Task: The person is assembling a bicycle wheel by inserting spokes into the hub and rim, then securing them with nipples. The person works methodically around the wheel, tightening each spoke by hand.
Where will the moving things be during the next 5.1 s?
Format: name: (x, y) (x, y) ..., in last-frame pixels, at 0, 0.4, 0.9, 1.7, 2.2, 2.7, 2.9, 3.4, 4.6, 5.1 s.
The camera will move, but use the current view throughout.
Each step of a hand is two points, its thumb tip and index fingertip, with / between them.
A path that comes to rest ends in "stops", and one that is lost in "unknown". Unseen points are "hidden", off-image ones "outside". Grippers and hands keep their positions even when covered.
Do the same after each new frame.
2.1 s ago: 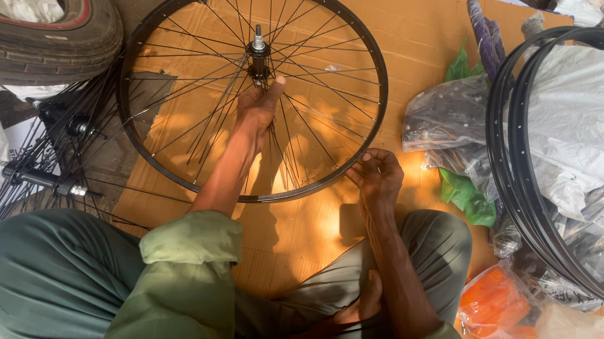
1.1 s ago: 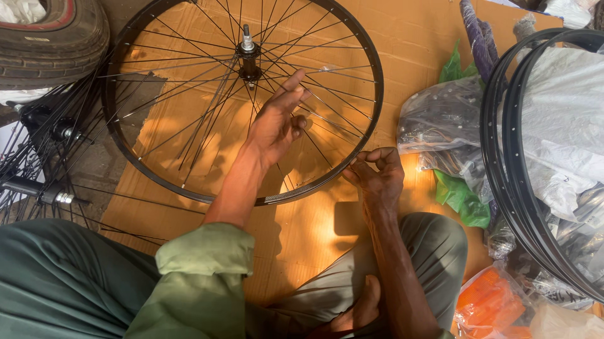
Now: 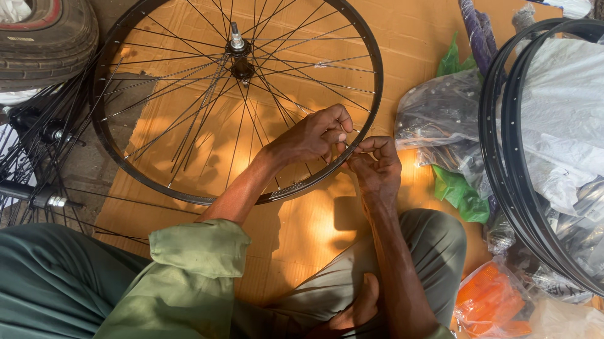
left hand: (342, 134)/(343, 132) (341, 136)/(341, 130) (344, 137)/(344, 132) (344, 136)/(345, 132) (343, 140)/(347, 133) (351, 147)/(353, 129) (348, 135)/(353, 124) (343, 136)/(355, 119) (340, 153)/(354, 127) (360, 109)/(363, 100)
right hand: (352, 155)/(361, 146) (353, 156)/(361, 147) (354, 153)/(362, 147) (353, 153)/(357, 148) (353, 154)/(356, 150) (354, 154)/(353, 151) (353, 152)/(350, 148) (475, 261)/(473, 261) (427, 245)/(432, 239) (494, 284)/(498, 266)

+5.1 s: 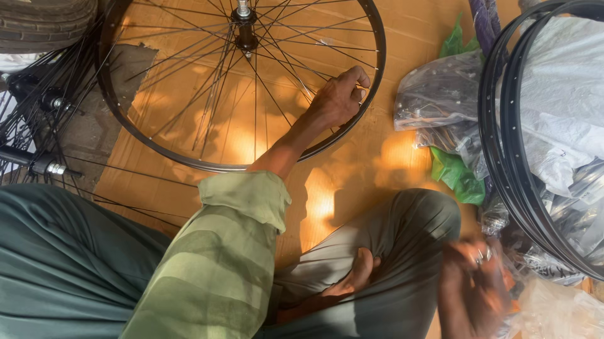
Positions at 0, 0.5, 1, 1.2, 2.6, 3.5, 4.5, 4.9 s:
handful of silver spoke nipples: (482, 255) (350, 159) hidden hidden (356, 141) (358, 146) stops
left hand: (361, 91)/(364, 81) (335, 120)/(332, 114) (339, 123)/(340, 120) (338, 121)/(340, 115) (337, 124)/(343, 111) (338, 120)/(345, 111) (339, 121)/(352, 101) (319, 89)/(330, 71)
right hand: (485, 254)/(489, 238) (352, 140)/(349, 138) (360, 140)/(356, 134) (357, 140)/(356, 131) (335, 135)/(343, 130) (340, 137)/(342, 136) stops

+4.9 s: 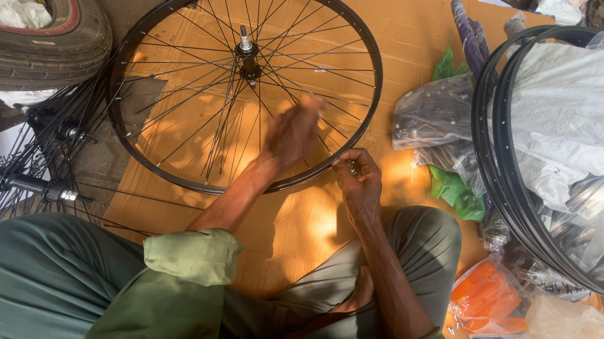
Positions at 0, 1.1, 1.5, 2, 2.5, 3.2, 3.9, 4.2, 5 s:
handful of silver spoke nipples: (354, 169) hidden hidden hidden hidden (371, 172) (373, 163) (373, 159) (371, 154)
left hand: (316, 116)/(325, 99) (211, 86)/(231, 59) (236, 80)/(232, 82) (267, 89)/(257, 93) (268, 81)/(266, 75) (341, 156)/(327, 153) (348, 133)/(347, 139) (345, 131)/(347, 129) (351, 132)/(354, 123)
right hand: (336, 161)/(338, 160) (362, 151)/(362, 138) (367, 155)/(365, 141) (373, 151)/(375, 149) (372, 150)/(371, 149) (376, 149)/(374, 149) (360, 151)/(361, 147) (355, 147)/(359, 147) (351, 146)/(357, 141)

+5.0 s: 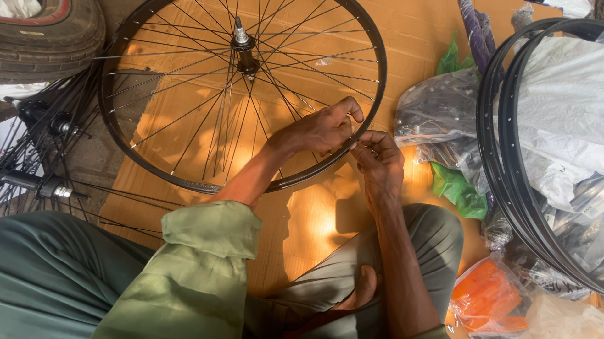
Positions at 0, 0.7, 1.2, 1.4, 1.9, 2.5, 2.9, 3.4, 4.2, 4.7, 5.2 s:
handful of silver spoke nipples: (374, 153) (363, 169) (362, 178) (363, 176) (363, 171) (364, 165) (366, 161) (369, 154) stops
left hand: (353, 131)/(356, 120) (354, 128)/(357, 112) (364, 108)/(363, 98) (365, 114)/(369, 106) (342, 137)/(338, 139) (338, 140)/(333, 146) (338, 141)/(334, 146) (348, 137)/(346, 135) (347, 136)/(355, 115) (350, 134)/(358, 111) (341, 118)/(338, 101)
right hand: (353, 145)/(359, 140) (362, 148)/(362, 146) (368, 153)/(361, 160) (358, 155)/(350, 159) (365, 158)/(364, 151) (342, 161)/(351, 155) (342, 156)/(353, 152) (350, 149)/(353, 143) (348, 150)/(352, 145) stops

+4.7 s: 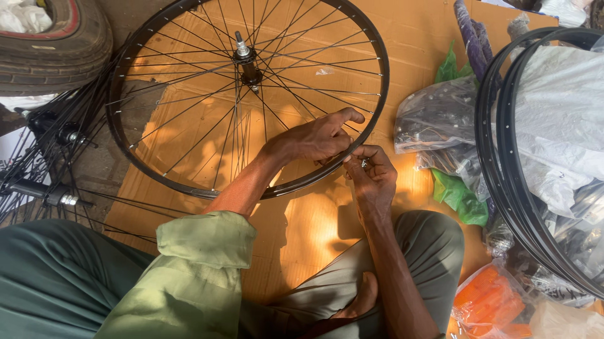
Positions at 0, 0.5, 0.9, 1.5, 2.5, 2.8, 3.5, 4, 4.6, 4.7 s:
handful of silver spoke nipples: (364, 164) (365, 163) (368, 164) hidden hidden hidden hidden hidden hidden (371, 175)
left hand: (350, 140)/(357, 118) (340, 125)/(338, 108) (245, 69)/(232, 53) (244, 84)/(243, 90) (229, 77)/(223, 68) (239, 79)/(239, 88) (259, 79)/(254, 77) (315, 123)/(287, 108) (341, 151)/(336, 156) (340, 151)/(337, 155)
right hand: (347, 158)/(350, 155) (350, 159)/(351, 156) (350, 155)/(358, 154) (341, 155)/(364, 138) (372, 160)/(372, 145) (373, 155)/(373, 150) (372, 154)/(371, 151) (372, 154)/(371, 150) (357, 163)/(358, 157) (351, 162)/(355, 158)

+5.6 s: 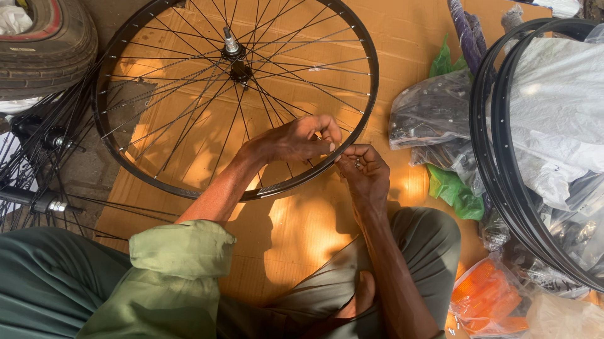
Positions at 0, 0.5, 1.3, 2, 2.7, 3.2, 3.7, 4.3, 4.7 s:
handful of silver spoke nipples: (359, 163) (357, 162) (356, 167) hidden hidden (366, 173) (361, 166) hidden hidden
left hand: (335, 148)/(336, 143) (334, 140)/(344, 130) (341, 143)/(343, 136) (349, 132)/(346, 119) (338, 145)/(332, 147) (336, 149)/(332, 153) (334, 148)/(342, 138) (340, 140)/(343, 135) (342, 144)/(346, 137)
right hand: (339, 156)/(343, 152) (337, 157)/(342, 149) (337, 159)/(343, 153) (354, 162)/(351, 166) (354, 159)/(351, 150) (338, 163)/(345, 162) (339, 155)/(346, 154) stops

